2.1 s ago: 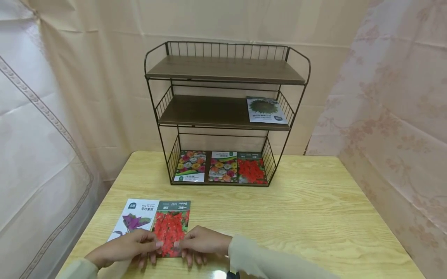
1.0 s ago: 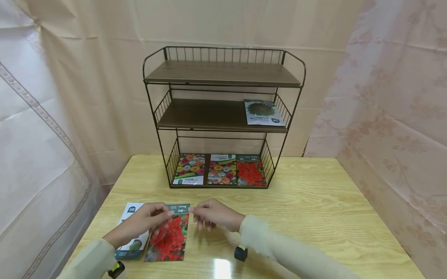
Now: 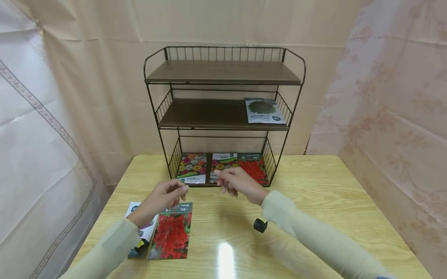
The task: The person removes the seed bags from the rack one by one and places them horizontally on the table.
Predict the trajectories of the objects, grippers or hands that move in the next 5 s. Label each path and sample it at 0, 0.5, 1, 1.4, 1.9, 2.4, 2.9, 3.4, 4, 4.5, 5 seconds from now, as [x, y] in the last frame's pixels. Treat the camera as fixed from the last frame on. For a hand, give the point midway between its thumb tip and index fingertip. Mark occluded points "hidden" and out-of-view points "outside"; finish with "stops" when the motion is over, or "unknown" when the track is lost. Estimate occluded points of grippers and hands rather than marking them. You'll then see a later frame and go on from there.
left hand: [188, 190] [195, 179] [208, 166] [216, 156] [231, 146] [243, 138] [253, 136] [253, 136] [255, 135] [257, 132] [255, 131]
right hand: [218, 179] [228, 168] [243, 153] [253, 142] [268, 132] [277, 127] [277, 129] [277, 130] [279, 128] [278, 131] [279, 133]

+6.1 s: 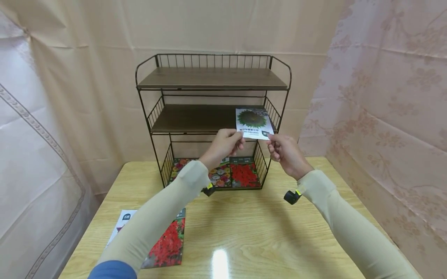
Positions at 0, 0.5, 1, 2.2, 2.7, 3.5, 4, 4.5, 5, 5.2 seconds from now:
white sunflower seed packet: [254, 122] [254, 123] [252, 125] [247, 132] [243, 136] [240, 143] [236, 147] [233, 152] [231, 157] [230, 160]
left hand: [244, 138] [243, 141] [241, 144] [237, 157] [232, 162] [226, 172] [222, 179] [219, 184] [216, 189] [215, 192]
right hand: [268, 139] [269, 141] [267, 144] [263, 155] [261, 160] [256, 171] [253, 177] [252, 182] [248, 188] [247, 190]

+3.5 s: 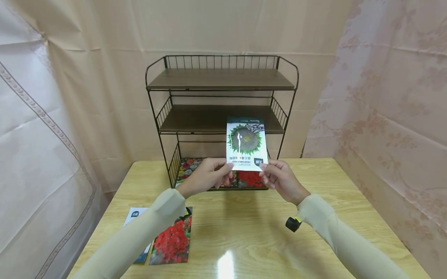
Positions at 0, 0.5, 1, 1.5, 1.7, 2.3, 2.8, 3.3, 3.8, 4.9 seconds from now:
white sunflower seed packet: [247, 143] [243, 147] [240, 152] [237, 157] [236, 160] [234, 164] [230, 171] [226, 177] [224, 183] [217, 196]
left hand: [233, 171] [229, 178] [225, 183] [223, 188] [221, 191] [219, 197] [215, 203] [213, 207] [211, 213] [205, 225]
right hand: [263, 171] [260, 176] [258, 182] [254, 187] [253, 190] [251, 195] [248, 201] [243, 205] [240, 210] [232, 221]

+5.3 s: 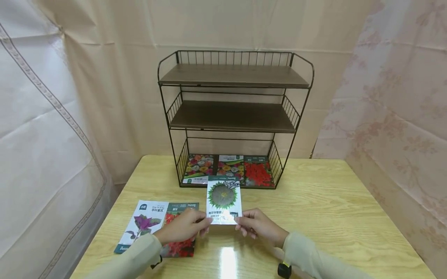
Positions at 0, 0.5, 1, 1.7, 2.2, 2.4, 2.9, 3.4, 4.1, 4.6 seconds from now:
white sunflower seed packet: [224, 199] [222, 204] [220, 207] [218, 214] [217, 217] [217, 218] [217, 220] [216, 222] stops
left hand: [210, 227] [209, 231] [207, 233] [206, 239] [203, 241] [203, 242] [202, 244] [201, 248] [198, 251] [198, 247]
right hand: [238, 225] [236, 227] [233, 232] [231, 238] [230, 241] [229, 242] [230, 246] [231, 250] stops

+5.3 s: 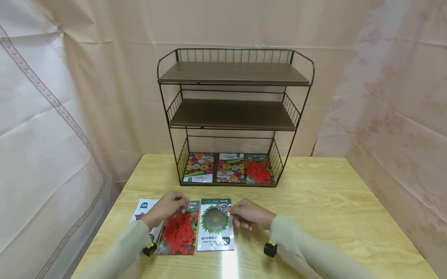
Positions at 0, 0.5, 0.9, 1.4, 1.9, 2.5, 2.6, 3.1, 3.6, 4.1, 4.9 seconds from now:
left hand: [190, 202] [190, 183] [190, 180] [189, 181] [190, 182] [191, 183] [191, 183] [191, 183] [190, 183] [192, 183] [194, 184]
right hand: [230, 217] [222, 193] [215, 183] [212, 183] [207, 181] [207, 181] [205, 182] [204, 177] [213, 179] stops

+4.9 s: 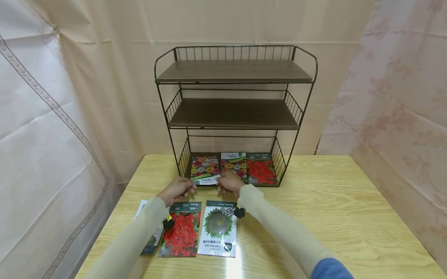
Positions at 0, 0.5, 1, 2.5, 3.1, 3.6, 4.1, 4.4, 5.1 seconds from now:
multicolored flower seed packet: [205, 170] [207, 171] [209, 173] [220, 185] [227, 190] [230, 193] [236, 197] [239, 199] [248, 205]
left hand: [195, 185] [197, 188] [200, 192] [210, 204] [219, 211] [223, 214] [227, 218] [229, 220] [237, 228]
right hand: [216, 181] [219, 184] [223, 187] [236, 201] [244, 208] [248, 211] [253, 216] [256, 219] [264, 226]

